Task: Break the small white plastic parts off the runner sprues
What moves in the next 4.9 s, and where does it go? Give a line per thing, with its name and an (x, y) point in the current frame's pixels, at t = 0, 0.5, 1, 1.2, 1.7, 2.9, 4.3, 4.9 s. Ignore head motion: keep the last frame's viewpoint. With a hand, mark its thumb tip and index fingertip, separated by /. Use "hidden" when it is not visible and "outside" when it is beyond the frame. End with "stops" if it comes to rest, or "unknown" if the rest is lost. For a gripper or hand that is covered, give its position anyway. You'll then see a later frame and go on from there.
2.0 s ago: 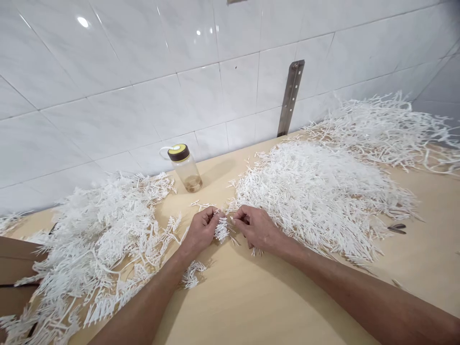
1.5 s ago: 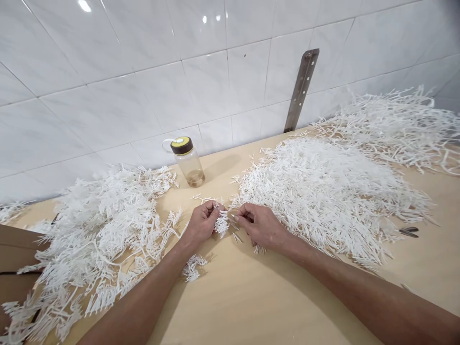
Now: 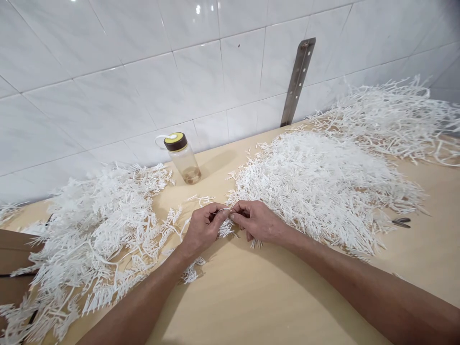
white plastic runner sprue with small branched parts: (226, 220) (223, 214) (224, 215) (225, 216) (220, 213) (216, 214) (220, 214) (219, 211)
left hand: (229, 211)/(230, 215) (228, 210)/(225, 218) (225, 215)/(226, 220) (222, 215)/(226, 221) (222, 206)/(220, 216) (218, 201)/(217, 210) (224, 203)/(219, 212) (220, 201)/(213, 207)

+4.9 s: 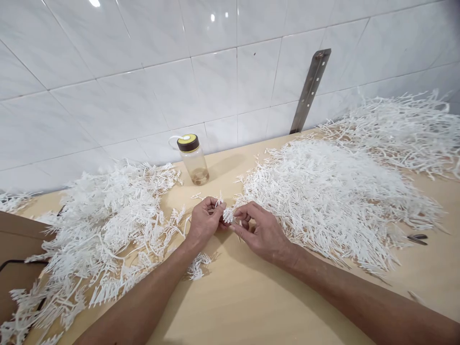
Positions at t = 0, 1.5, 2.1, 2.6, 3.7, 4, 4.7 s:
white plastic runner sprue with small branched parts: (227, 213) (234, 208) (236, 213) (236, 213) (238, 213) (239, 217) (235, 225)
left hand: (230, 203)/(221, 209) (231, 210)/(232, 213) (234, 207)/(231, 215) (237, 206)/(223, 222) (237, 211)/(232, 215) (239, 214)/(236, 219) (241, 219)/(233, 227)
right hand: (235, 225)/(235, 220) (238, 212)/(240, 215) (242, 213)/(240, 213) (243, 214)/(241, 215) (247, 206)/(241, 202) (245, 213)/(234, 208) (242, 214)/(242, 219)

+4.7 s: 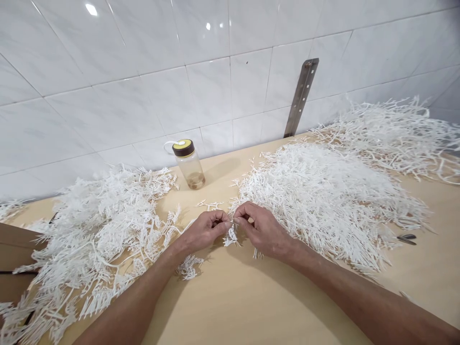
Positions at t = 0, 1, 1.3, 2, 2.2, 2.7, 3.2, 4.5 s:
white plastic runner sprue with small branched parts: (231, 229) (231, 220) stops
left hand: (236, 224)/(228, 231) (231, 214)/(228, 217) (231, 213)/(227, 217) (237, 225)/(233, 223) (230, 223)/(231, 220) (231, 224)/(233, 219) (229, 223)/(230, 220) (230, 212)/(225, 221)
right hand: (237, 218)/(238, 224) (235, 219)/(234, 221) (233, 218)/(233, 222) (237, 214)/(236, 220) (236, 214)/(235, 218) (235, 214)/(230, 218) (237, 213)/(232, 212) (233, 215)/(232, 219)

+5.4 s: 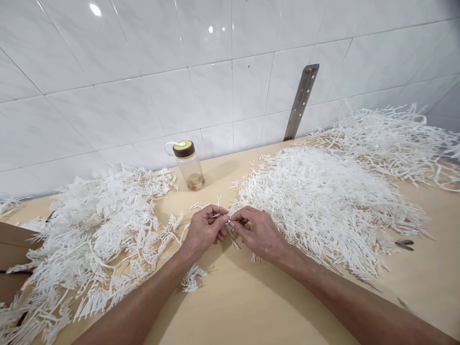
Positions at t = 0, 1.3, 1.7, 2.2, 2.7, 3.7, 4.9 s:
left hand: (232, 216)/(227, 216) (233, 226)/(227, 227) (233, 220)/(226, 228) (232, 226)/(227, 225) (228, 214)/(220, 225) (230, 213)/(221, 224) (230, 210)/(220, 226)

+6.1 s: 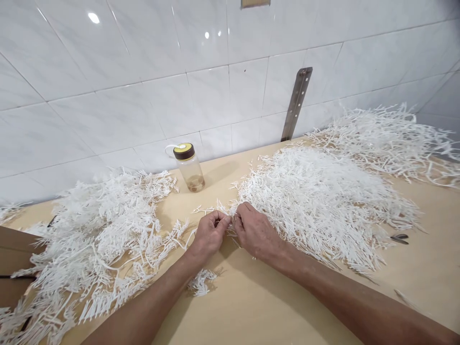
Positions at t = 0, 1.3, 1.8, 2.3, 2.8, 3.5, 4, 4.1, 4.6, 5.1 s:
right hand: (241, 214)/(241, 221) (234, 221)/(232, 223) (230, 222)/(236, 228) (230, 222)/(237, 229) (234, 227)/(239, 229) (235, 230)/(239, 233) (234, 222)/(233, 223) stops

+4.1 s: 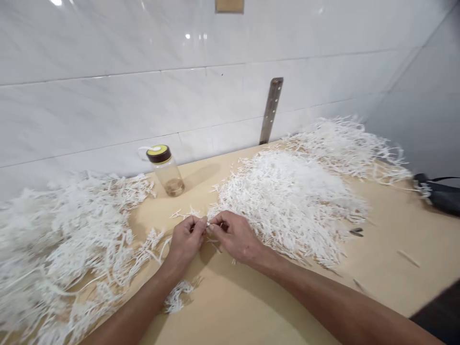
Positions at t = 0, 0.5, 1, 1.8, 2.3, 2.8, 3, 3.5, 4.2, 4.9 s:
white plastic runner sprue with small branched parts: (207, 225) (207, 227) (207, 227) (198, 221) (198, 219) (206, 230) (208, 227) (207, 226) (198, 221) (203, 225)
left hand: (209, 217)/(201, 233) (209, 216)/(204, 233) (209, 218)/(203, 234) (204, 214)/(199, 229) (202, 211)/(199, 229) (209, 217)/(202, 232) (210, 219)/(204, 232) (209, 218)/(204, 232) (202, 211)/(199, 226) (207, 215)/(200, 232)
right hand: (213, 228)/(211, 229) (214, 225)/(211, 229) (214, 227)/(212, 231) (205, 257)/(202, 261) (222, 217)/(220, 220) (212, 230)/(211, 234) stops

